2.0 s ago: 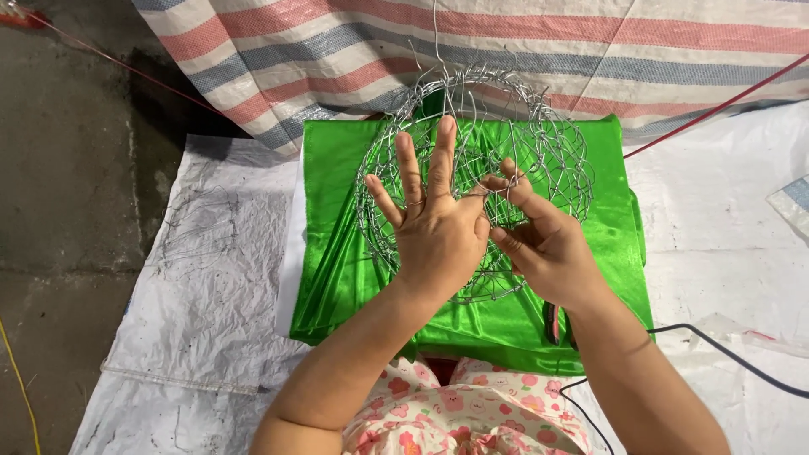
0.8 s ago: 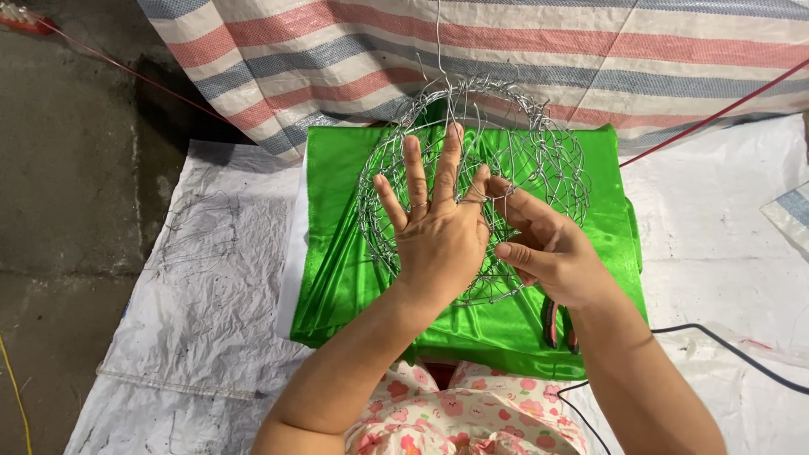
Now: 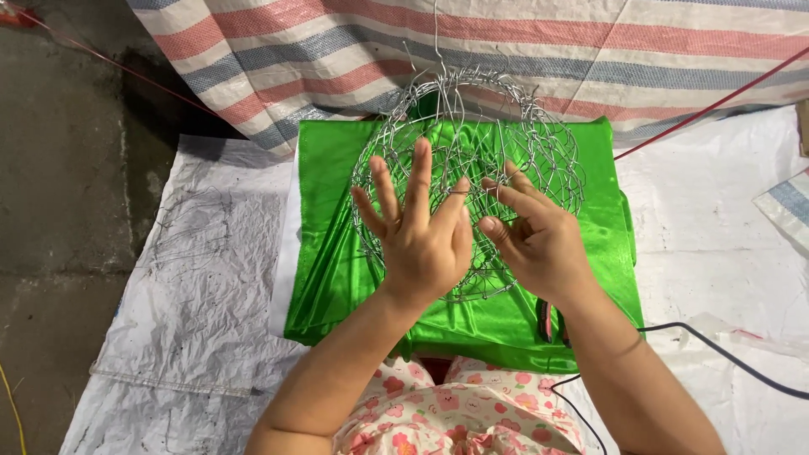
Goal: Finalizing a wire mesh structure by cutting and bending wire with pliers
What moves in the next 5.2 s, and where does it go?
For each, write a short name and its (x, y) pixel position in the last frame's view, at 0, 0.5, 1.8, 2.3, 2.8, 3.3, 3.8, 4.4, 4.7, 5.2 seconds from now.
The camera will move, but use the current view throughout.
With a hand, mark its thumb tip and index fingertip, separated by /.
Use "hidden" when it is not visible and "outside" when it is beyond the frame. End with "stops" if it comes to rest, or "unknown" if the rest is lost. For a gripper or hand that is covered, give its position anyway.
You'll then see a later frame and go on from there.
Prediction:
wire mesh basket: (468, 181) (467, 180) (469, 175) (462, 171) (469, 173) (470, 174) (476, 171) (474, 170) (473, 165) (467, 145)
left hand: (467, 202)/(468, 187) (472, 218)/(472, 191) (438, 242)/(438, 220) (468, 236)/(455, 231) (469, 217)/(469, 197) (462, 251)/(443, 209) (445, 268)/(396, 214) (416, 265)/(362, 212) (359, 235)/(353, 203) (363, 256)/(338, 230)
right hand: (485, 224)/(491, 189) (490, 221)/(491, 194) (487, 219)/(489, 208) (485, 211)/(488, 203) (495, 233)/(514, 197) (506, 250)/(538, 221) (499, 271)/(573, 235) (508, 269)/(570, 236) (506, 264)/(538, 251) (510, 209)/(538, 213)

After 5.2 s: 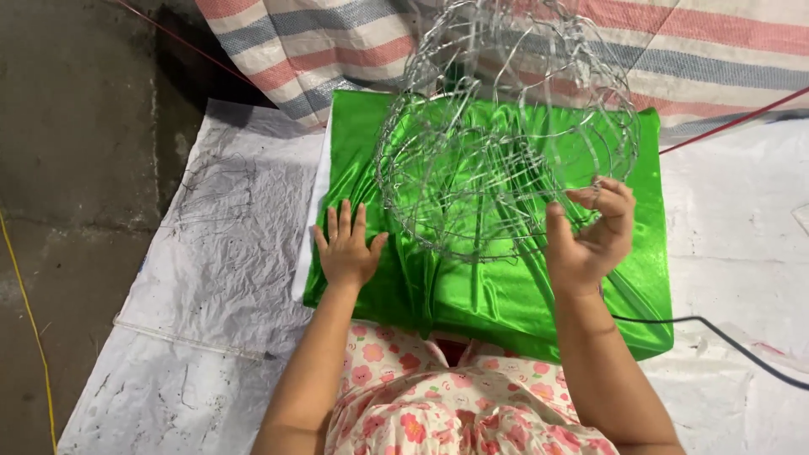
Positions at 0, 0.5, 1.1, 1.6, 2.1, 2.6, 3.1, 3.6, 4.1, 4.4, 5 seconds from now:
wire mesh basket: (507, 126) (522, 139) (501, 163) (498, 178) (507, 177) (508, 175) (501, 167) (500, 164) (506, 170) stops
red and black pliers: (576, 279) (576, 279) (576, 279) (576, 279) (576, 279) (576, 279) (559, 266) (587, 271) (566, 332) (529, 358) (474, 350)
green satin cloth: (490, 222) (482, 223) (479, 224) (505, 209) stops
left hand: (386, 234)/(362, 206) (313, 229)/(298, 201) (285, 235)/(286, 227) (351, 250)/(328, 215) (442, 279)/(394, 191) (436, 275)/(392, 193) (439, 268)/(406, 223) (433, 267)/(413, 235) (446, 267)/(441, 257) (469, 294)/(450, 251) (460, 263)/(458, 258)
right hand: (548, 198)/(577, 204) (625, 233)/(667, 235) (595, 230)/(624, 248) (580, 237)/(604, 247) (591, 266)/(608, 229) (590, 255)/(625, 225) (543, 278)/(581, 265) (584, 283)/(586, 276) (579, 373)/(564, 331) (541, 390)/(513, 345) (486, 387)/(460, 346)

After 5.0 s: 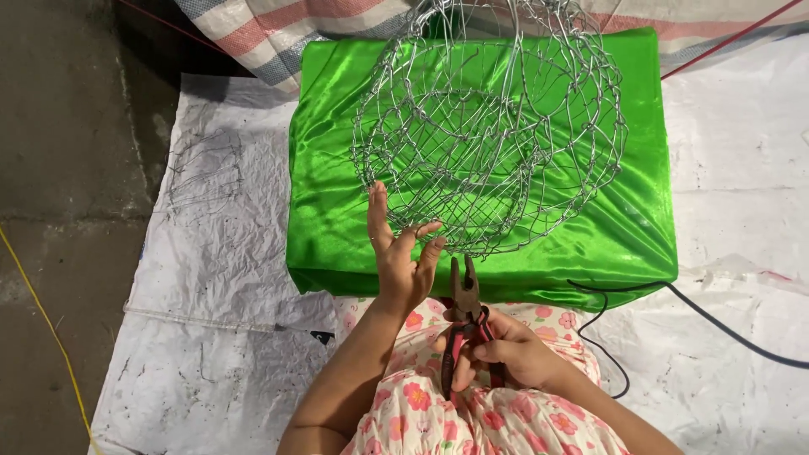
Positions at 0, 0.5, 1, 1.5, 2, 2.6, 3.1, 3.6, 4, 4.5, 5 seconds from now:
wire mesh basket: (488, 124) (489, 123) (489, 125) (485, 128) (486, 128) (484, 125) (483, 126) (487, 111) (482, 86) stops
red and black pliers: (468, 322) (464, 322) (473, 327) (467, 328) (468, 329) (468, 330) (466, 333) (463, 339) (466, 329) (467, 324) (468, 313)
left hand: (443, 236)/(442, 230) (442, 233)/(442, 227) (444, 250)/(419, 226) (464, 238)/(466, 220) (473, 239)/(471, 225) (485, 249)/(473, 214) (469, 236)/(472, 209) (489, 207)/(459, 189) (495, 111)/(452, 100) (505, 73)/(451, 65) (483, 69)/(431, 70)
right hand: (482, 357)/(453, 320) (480, 358)/(448, 316) (481, 361)/(453, 322) (482, 361)/(452, 324) (483, 362)/(454, 329) (483, 364)/(452, 325) (482, 365)/(447, 326) (478, 365)/(438, 335) (480, 359)/(446, 323) (478, 352)/(450, 315) (476, 334)/(453, 300)

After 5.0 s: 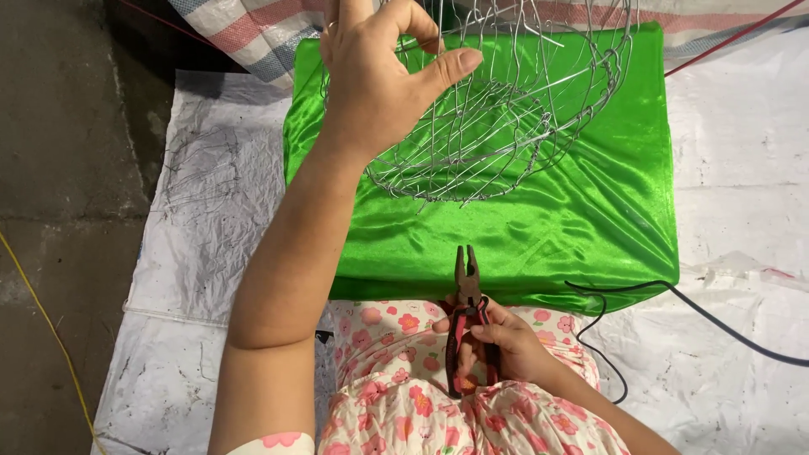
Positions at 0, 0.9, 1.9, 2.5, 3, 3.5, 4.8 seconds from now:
wire mesh basket: (480, 76) (473, 63) (465, 123) (458, 127) stops
red and black pliers: (469, 313) (538, 224) (592, 251) (526, 289) (540, 277) (544, 276) (537, 279)
left hand: (480, 58)/(425, 60) (426, 111)/(406, 129) (415, 225)/(404, 233) (389, 229)/(384, 222) (428, 154)/(369, 94) (425, 167)/(411, 122) (441, 153)/(411, 152)
right hand: (477, 335)/(453, 300) (537, 219)/(539, 198) (593, 251)/(591, 231) (533, 314)/(497, 251) (545, 300)/(519, 240) (546, 297)/(523, 237) (539, 301)/(520, 249)

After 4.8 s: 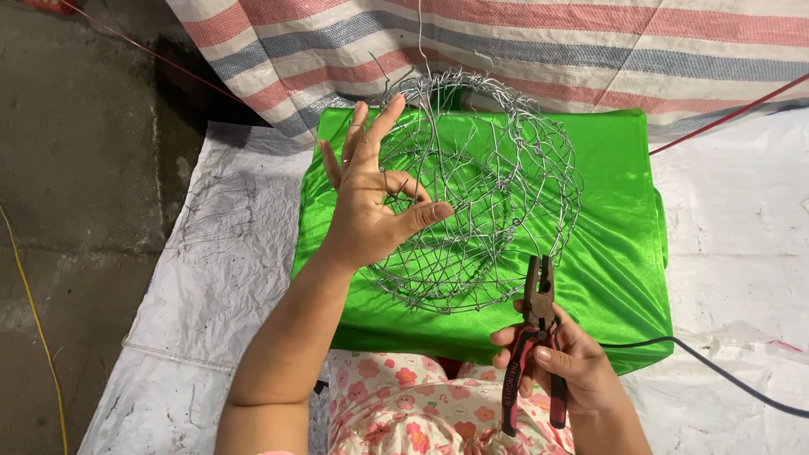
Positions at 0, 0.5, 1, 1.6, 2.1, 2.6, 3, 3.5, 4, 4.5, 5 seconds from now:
wire mesh basket: (465, 191) (469, 193) (469, 193) (469, 193) (469, 193) (473, 196) (478, 183) (485, 162) (475, 156) (392, 142) (314, 134)
red and black pliers: (537, 334) (541, 337) (575, 333) (589, 327) (584, 296) (562, 286) (563, 287) (559, 287) (560, 285) (558, 284) (542, 282)
left hand: (453, 212)/(426, 209) (430, 233)/(397, 167) (432, 273)/(373, 215) (328, 258)/(329, 251) (352, 271)/(348, 269) (382, 260)/(367, 248) (364, 247)/(362, 249) (383, 224)/(340, 221) (366, 218)/(345, 217) (346, 224)/(359, 217) (339, 226)/(367, 213)
right hand: (538, 355)/(522, 304) (544, 359)/(529, 306) (577, 354)/(564, 297) (589, 337)/(585, 286) (591, 281)/(600, 283) (559, 277)/(572, 271) (558, 280)/(569, 273) (559, 279)/(568, 273) (557, 277)/(564, 272) (557, 275)/(564, 268) (532, 287)/(543, 259)

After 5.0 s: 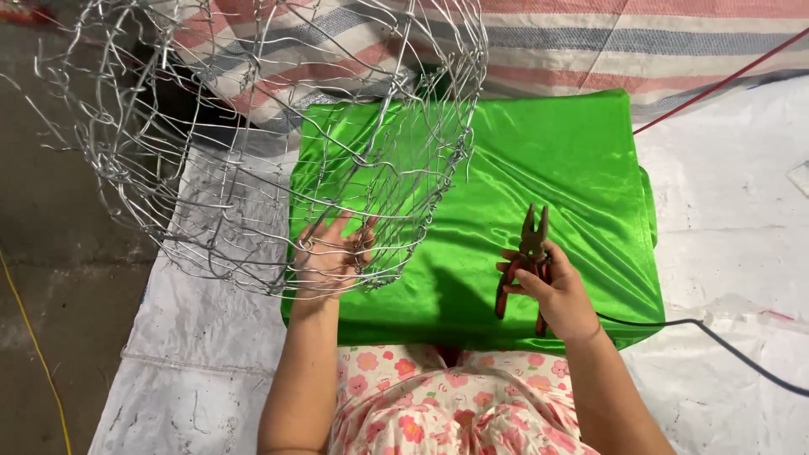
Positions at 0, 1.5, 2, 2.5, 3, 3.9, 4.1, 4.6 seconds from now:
wire mesh basket: (278, 133) (360, 169) (374, 160) (393, 150) (426, 139) (435, 131) (436, 130) (431, 134)
left hand: (320, 224)/(347, 209) (359, 233)/(406, 233) (354, 217)/(400, 229) (355, 206)/(394, 224) (336, 198)/(392, 224) (452, 260)/(424, 239) (447, 250)/(423, 241) (445, 250)/(431, 246)
right hand: (518, 271)/(528, 242) (536, 248)/(566, 202) (525, 232)/(543, 203) (532, 219)/(545, 210) (545, 214)/(555, 210) (546, 224)/(562, 216) (548, 226)/(565, 217) (473, 262)/(500, 217)

